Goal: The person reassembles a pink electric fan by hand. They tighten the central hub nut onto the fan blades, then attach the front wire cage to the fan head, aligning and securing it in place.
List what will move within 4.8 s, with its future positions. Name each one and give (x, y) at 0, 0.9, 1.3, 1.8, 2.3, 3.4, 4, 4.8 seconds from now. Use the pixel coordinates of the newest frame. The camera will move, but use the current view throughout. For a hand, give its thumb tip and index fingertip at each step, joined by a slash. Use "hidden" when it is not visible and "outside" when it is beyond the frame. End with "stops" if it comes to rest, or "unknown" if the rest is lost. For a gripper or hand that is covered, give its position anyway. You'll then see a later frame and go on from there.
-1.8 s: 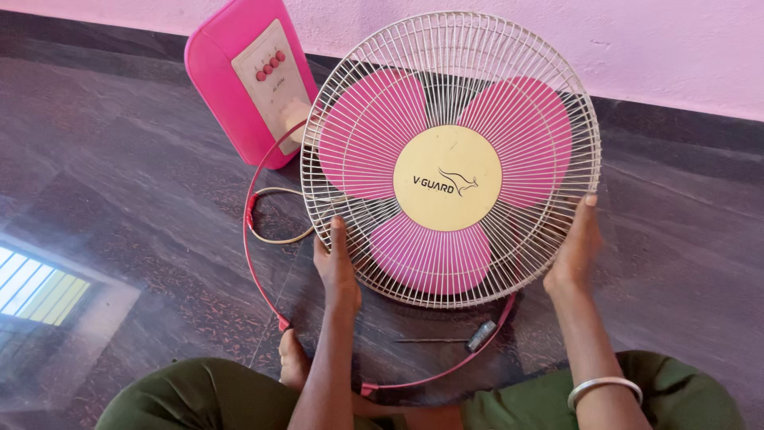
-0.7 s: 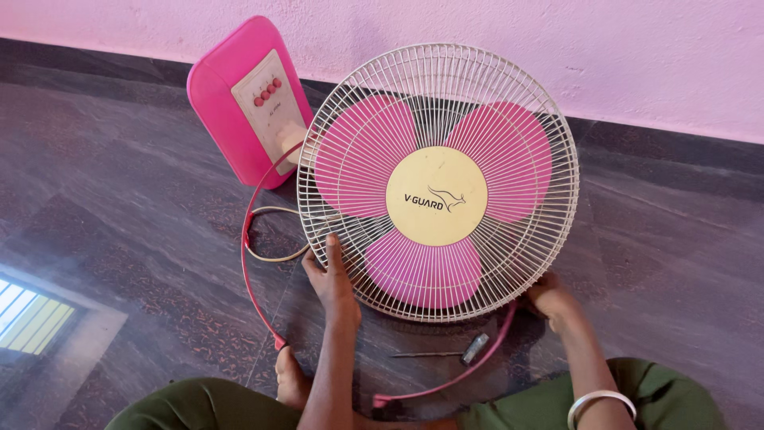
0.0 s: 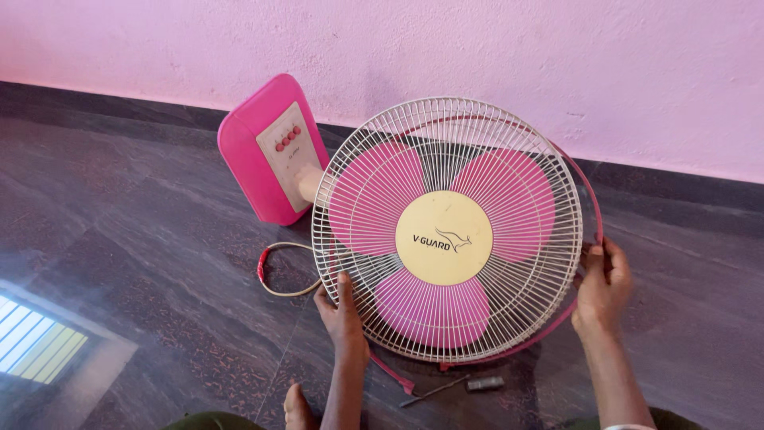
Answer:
pink plastic rim ring: (594, 209) (589, 214) (594, 214) (592, 218) (585, 216) (581, 221) (503, 357) (307, 224)
left hand: (341, 277)/(333, 279) (344, 277)/(335, 281) (347, 279)/(336, 285) (347, 278)/(337, 282) (345, 278)/(333, 287) (307, 279)/(299, 278) (313, 263)/(325, 262) (306, 258)/(315, 248)
right hand: (597, 248)/(593, 238) (593, 234)/(586, 220) (597, 229)/(590, 215) (592, 236)/(583, 220) (569, 261)/(585, 216) (553, 257)/(583, 221) (553, 256)/(579, 220) (553, 257)/(577, 220)

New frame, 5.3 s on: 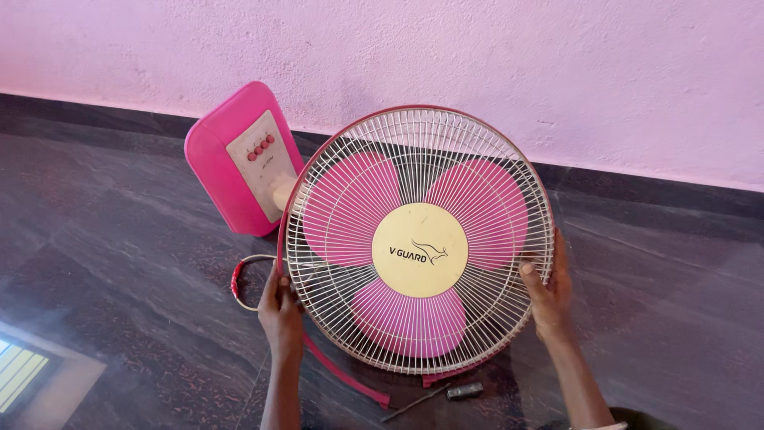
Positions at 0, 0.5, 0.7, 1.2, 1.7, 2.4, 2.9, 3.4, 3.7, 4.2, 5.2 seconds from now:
pink plastic rim ring: (282, 233) (282, 237) (281, 238) (282, 240) (282, 245) (281, 249) (284, 255) (285, 255) (284, 252) (284, 255) (284, 258)
left hand: (284, 279)/(281, 261) (282, 277)/(280, 261) (280, 275)/(279, 260) (284, 278)/(281, 263) (283, 285)/(293, 265) (288, 294)/(292, 282) (305, 317)/(287, 285) (329, 336)/(332, 322) (334, 334)/(344, 325) (339, 347)/(326, 331) (370, 368)/(316, 330)
right hand: (526, 266)/(545, 225) (524, 264)/(549, 226) (523, 264)/(548, 225) (524, 263)/(551, 227) (525, 264)/(550, 229) (525, 268)/(550, 234) (524, 269)/(552, 234) (526, 273)/(553, 245) (527, 274)/(546, 252) (518, 287)/(534, 282) (512, 311)/(507, 296)

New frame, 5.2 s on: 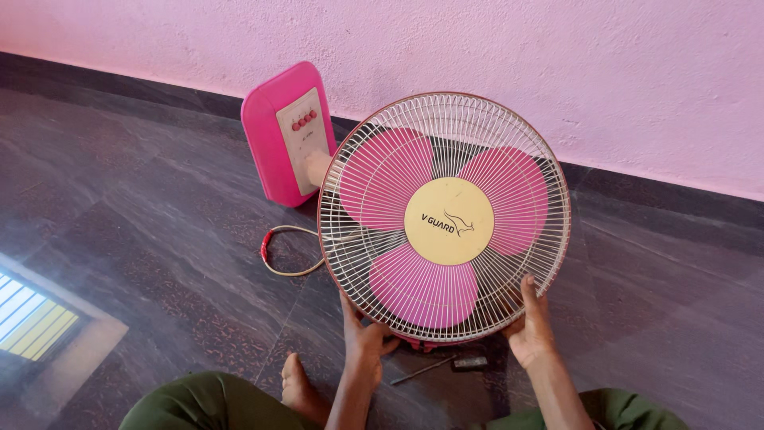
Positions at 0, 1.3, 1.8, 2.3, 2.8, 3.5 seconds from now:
pink plastic rim ring: (319, 217) (327, 220) (329, 224) (331, 227) (332, 227) (392, 313)
left hand: (389, 322)/(341, 287) (397, 316)/(340, 277) (398, 312)/(345, 275) (415, 324)/(348, 281) stops
right hand: (526, 281)/(521, 274) (515, 285)/(519, 271) (506, 290)/(518, 273) (510, 287)/(513, 275) stops

